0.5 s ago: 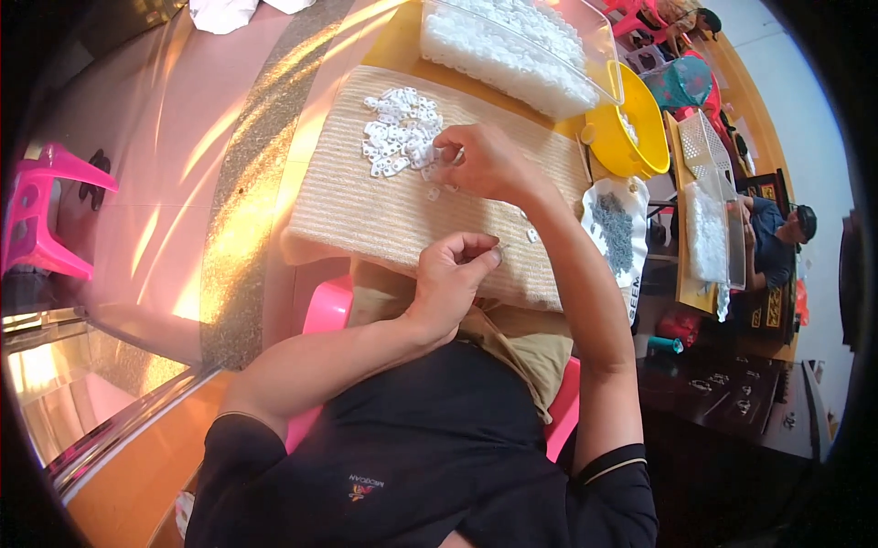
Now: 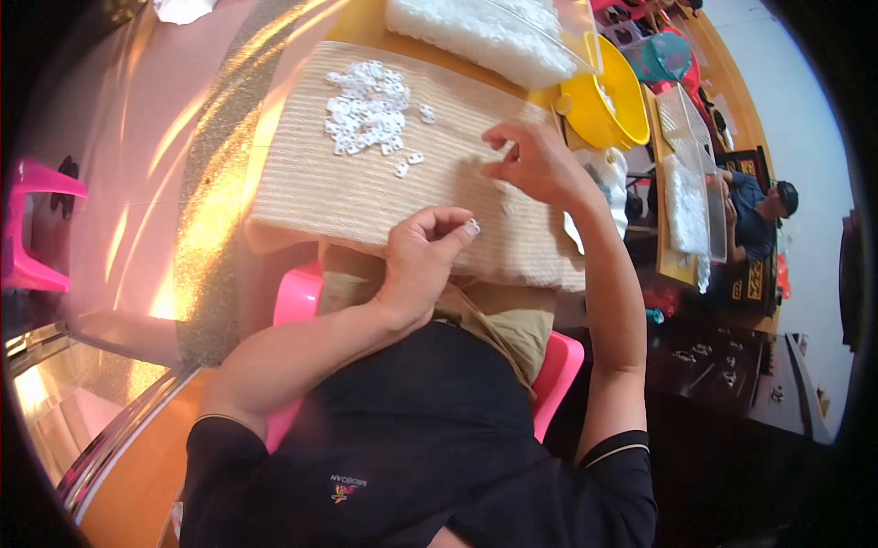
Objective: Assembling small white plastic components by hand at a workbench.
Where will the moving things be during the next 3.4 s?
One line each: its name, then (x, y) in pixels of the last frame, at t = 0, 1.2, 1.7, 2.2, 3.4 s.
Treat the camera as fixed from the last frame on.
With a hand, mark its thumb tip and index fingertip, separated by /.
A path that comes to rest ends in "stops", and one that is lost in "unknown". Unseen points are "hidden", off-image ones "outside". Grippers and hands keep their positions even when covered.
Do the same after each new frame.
tiny whitish-grey component: (472, 226) (472, 226) (471, 227) (472, 225) (480, 244)
left hand: (473, 228)/(474, 221) (470, 229)/(468, 220) (469, 233)/(469, 223) (468, 232)/(465, 222) (476, 249)/(476, 242)
right hand: (490, 165)/(490, 139) (454, 160)/(455, 148) (409, 160)/(406, 151) (436, 92)/(435, 81) (493, 27)/(490, 21)

